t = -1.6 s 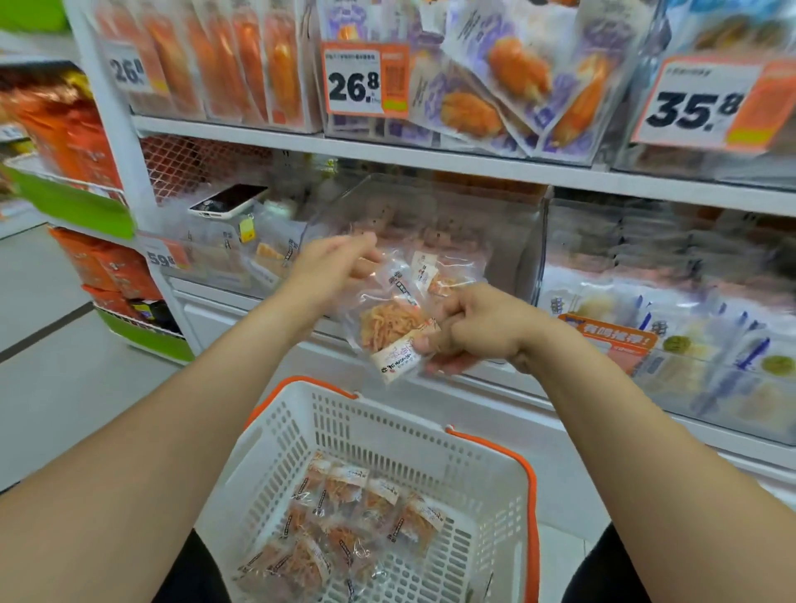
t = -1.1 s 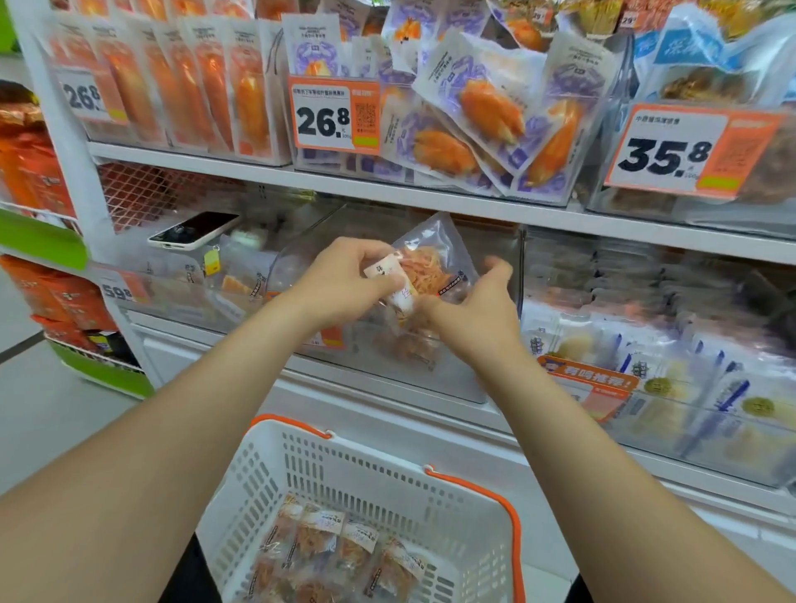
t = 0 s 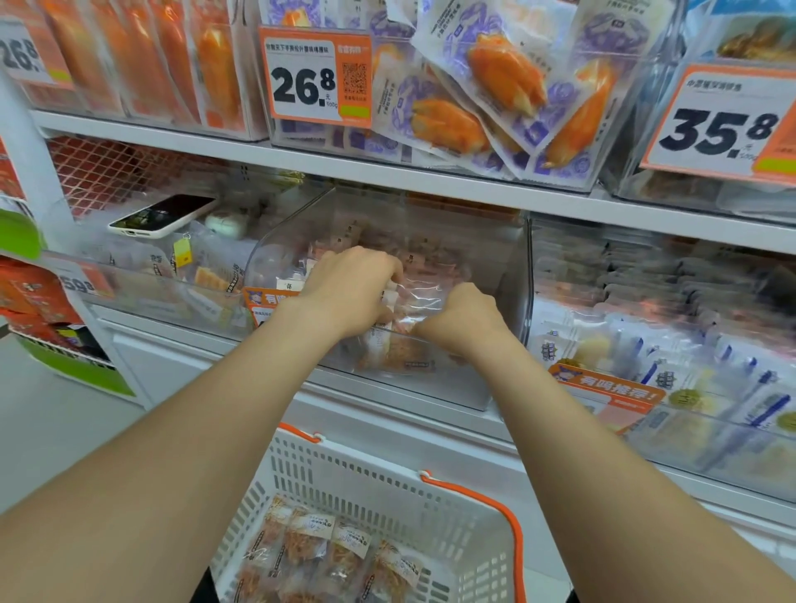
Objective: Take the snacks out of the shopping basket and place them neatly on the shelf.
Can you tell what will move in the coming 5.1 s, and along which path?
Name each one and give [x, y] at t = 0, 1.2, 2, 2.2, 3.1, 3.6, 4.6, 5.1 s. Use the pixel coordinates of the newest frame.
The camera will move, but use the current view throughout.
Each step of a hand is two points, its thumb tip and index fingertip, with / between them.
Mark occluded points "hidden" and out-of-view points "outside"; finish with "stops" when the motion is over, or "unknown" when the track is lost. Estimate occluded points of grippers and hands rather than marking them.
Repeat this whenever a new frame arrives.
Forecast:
clear packet of shredded snack: [393, 573] hidden [319, 499] [338, 419] [394, 337] [397, 339] [403, 342] [403, 342]
clear packet of shredded snack: [346, 557] [346, 557] [346, 557] [346, 557] [346, 557] [346, 557] [304, 566] [283, 571]

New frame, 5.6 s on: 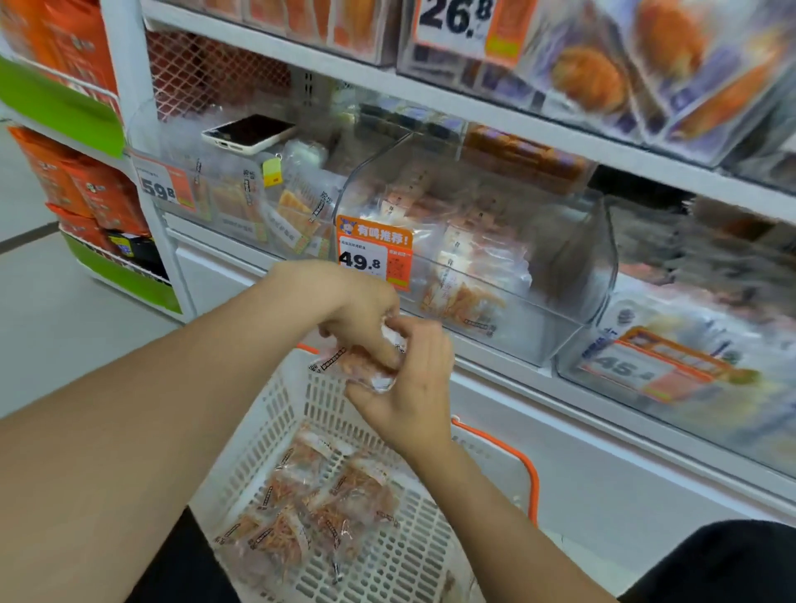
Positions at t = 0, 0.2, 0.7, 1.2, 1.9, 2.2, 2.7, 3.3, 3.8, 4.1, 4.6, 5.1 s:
clear packet of shredded snack: [367, 361] [421, 312] [510, 193] [478, 266] [471, 280] [471, 282] [468, 274] [474, 289] [459, 292] [460, 289] [468, 288] [468, 288]
left hand: [392, 371]/[376, 333] [451, 301]/[423, 289] [500, 198]/[493, 185] [431, 235]/[446, 239] [434, 243]/[461, 237] [438, 237]/[450, 242] [440, 238]/[461, 238] [486, 270]/[485, 222] [461, 278]/[485, 238] [473, 242]/[480, 217] [417, 317]/[395, 324] [342, 493]/[333, 497]
right hand: [361, 375]/[388, 327] [390, 337]/[448, 263] [508, 199]/[513, 182] [493, 258]/[505, 267] [459, 277]/[481, 257] [464, 283]/[482, 270] [469, 270]/[480, 260] [487, 255]/[539, 239] [533, 222]/[504, 231] [534, 224]/[522, 242] [450, 312]/[453, 319] [420, 465]/[418, 462]

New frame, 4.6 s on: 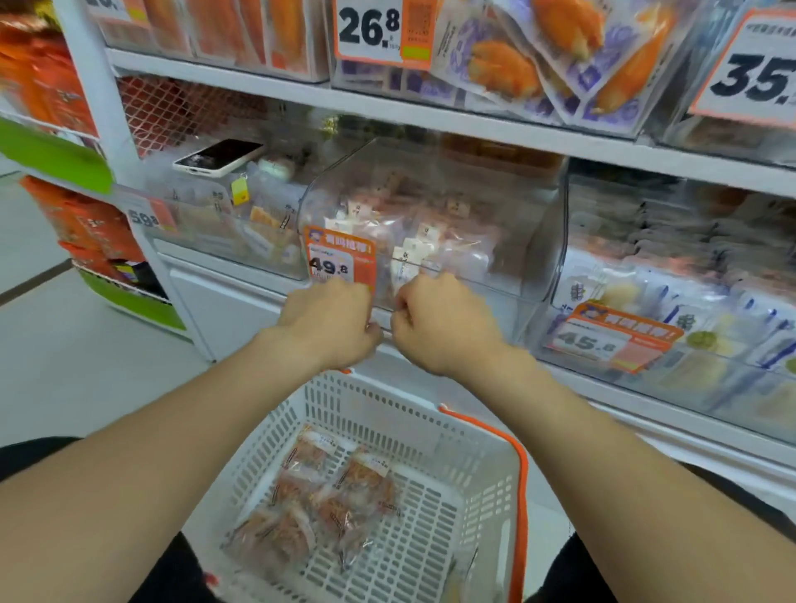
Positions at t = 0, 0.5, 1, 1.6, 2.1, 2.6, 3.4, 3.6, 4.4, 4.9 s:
clear packet of shredded snack: [367, 480] [367, 480] [364, 482] [385, 426] [388, 230] [366, 212] [345, 229] [340, 237] hidden hidden
left hand: [376, 316]/[354, 324] [336, 492]/[328, 497] [349, 516]/[332, 486] [366, 434]/[377, 432] [350, 281]/[354, 264] [319, 246]/[335, 242] [314, 220]/[341, 209] [303, 231]/[316, 234] [370, 263]/[372, 244] [371, 496]/[357, 495]
right hand: [398, 308]/[406, 314] [399, 458]/[398, 455] [417, 453]/[414, 448] [425, 418]/[444, 443] [404, 252]/[400, 237] [387, 222]/[386, 202] [354, 213]/[357, 237] [349, 225]/[354, 250] [434, 243]/[408, 240] [450, 520]/[448, 526]

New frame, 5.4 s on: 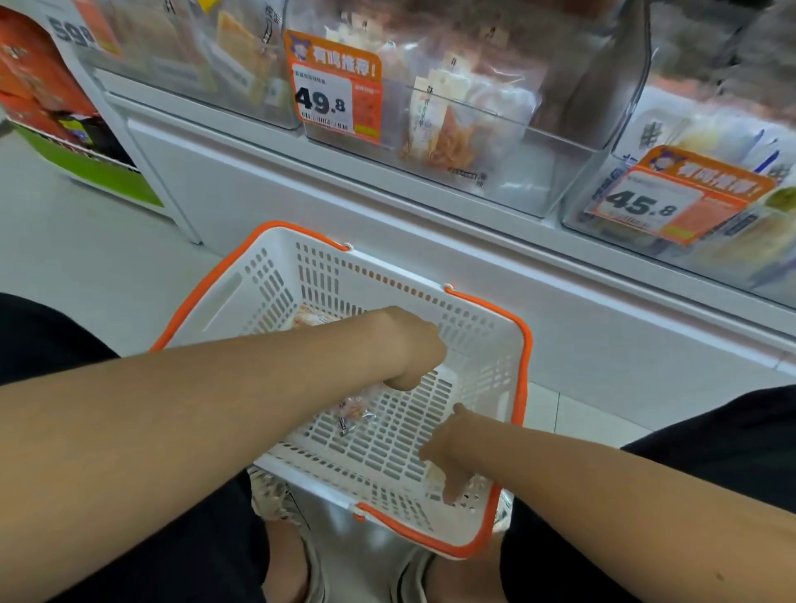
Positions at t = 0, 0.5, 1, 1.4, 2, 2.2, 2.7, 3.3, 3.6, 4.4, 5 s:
white and blue fish fillet packet: [438, 472] [436, 402] [433, 307] [536, 204] outside outside outside outside outside outside outside
left hand: [401, 351]/[401, 362] [382, 347]/[389, 358] [378, 270]/[418, 241] [517, 215]/[528, 194] [701, 163]/[717, 107] [645, 122]/[692, 65] [741, 225]/outside [773, 235]/outside [744, 233]/outside [387, 315]/[381, 320] [353, 378]/[349, 361]
right hand: [450, 498]/[427, 454] [433, 420]/[426, 420] [465, 274]/[456, 297] [574, 204]/[540, 219] outside outside outside outside outside [451, 329]/[451, 328] [407, 378]/[409, 356]

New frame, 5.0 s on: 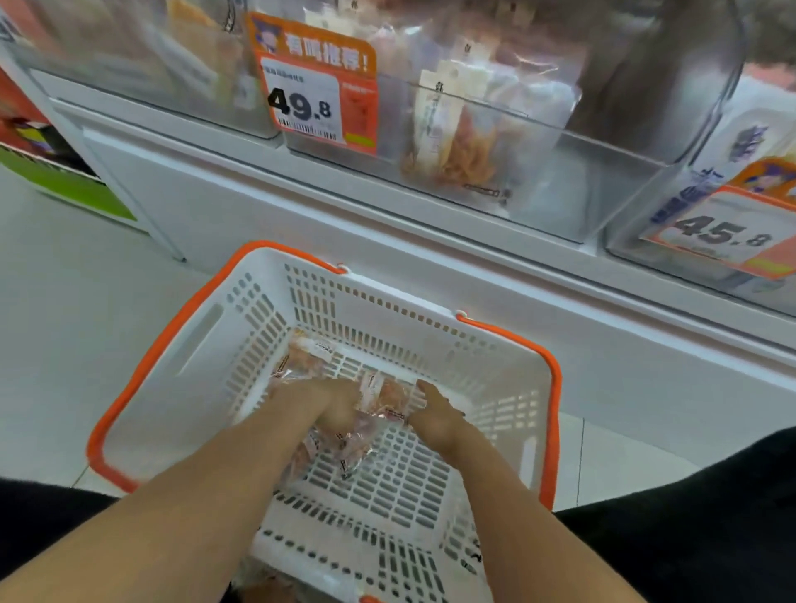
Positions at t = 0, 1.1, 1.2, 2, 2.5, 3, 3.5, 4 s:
clear packet of shredded snack: [387, 397] [387, 350] [408, 330] [489, 58] [469, 108] [477, 122] [478, 119] [480, 134]
left hand: [353, 416]/[349, 393] [408, 286]/[399, 301] [438, 267]/[426, 272] [447, 21]/[463, 28] [395, 57]/[432, 60] [427, 67]/[434, 74] [467, 46]/[457, 60] [447, 36]/[422, 19]
right hand: [414, 415]/[416, 386] [370, 362]/[408, 344] [390, 311]/[435, 317] [499, 67]/[512, 42] [460, 90]/[456, 77] [469, 107]/[475, 95] [459, 110]/[489, 88] outside/[541, 20]

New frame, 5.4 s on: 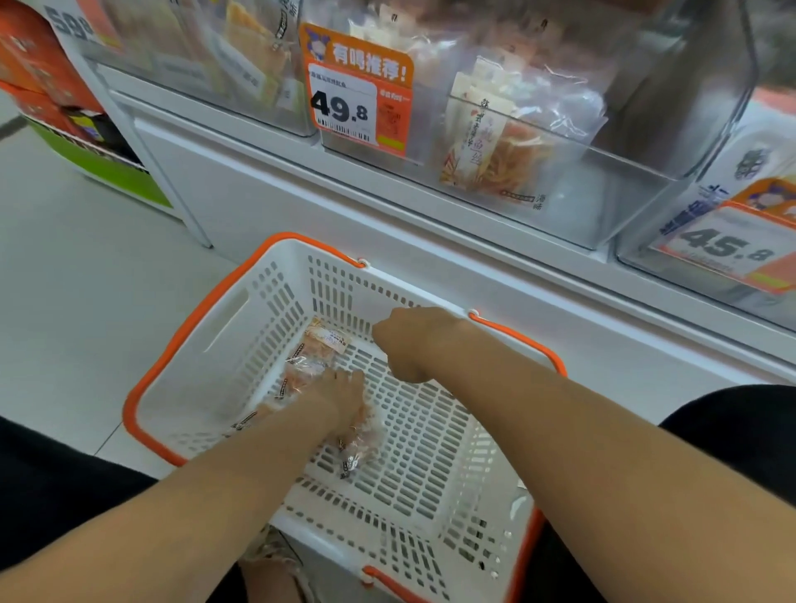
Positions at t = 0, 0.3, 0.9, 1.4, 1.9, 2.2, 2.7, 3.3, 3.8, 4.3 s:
clear packet of shredded snack: [357, 423] [363, 411] [486, 224] outside outside outside outside outside outside outside
left hand: [345, 436]/[351, 372] [360, 431]/[357, 402] [479, 280]/[472, 215] [449, 38]/[466, 28] [406, 24]/[400, 37] [351, 2]/[389, 22] [332, 10]/outside outside outside [328, 12]/[342, 32]
right hand: [401, 347]/[393, 348] [424, 340]/[417, 347] [482, 234]/[476, 212] outside outside outside outside outside [396, 30]/[374, 13] [400, 52]/[393, 66]

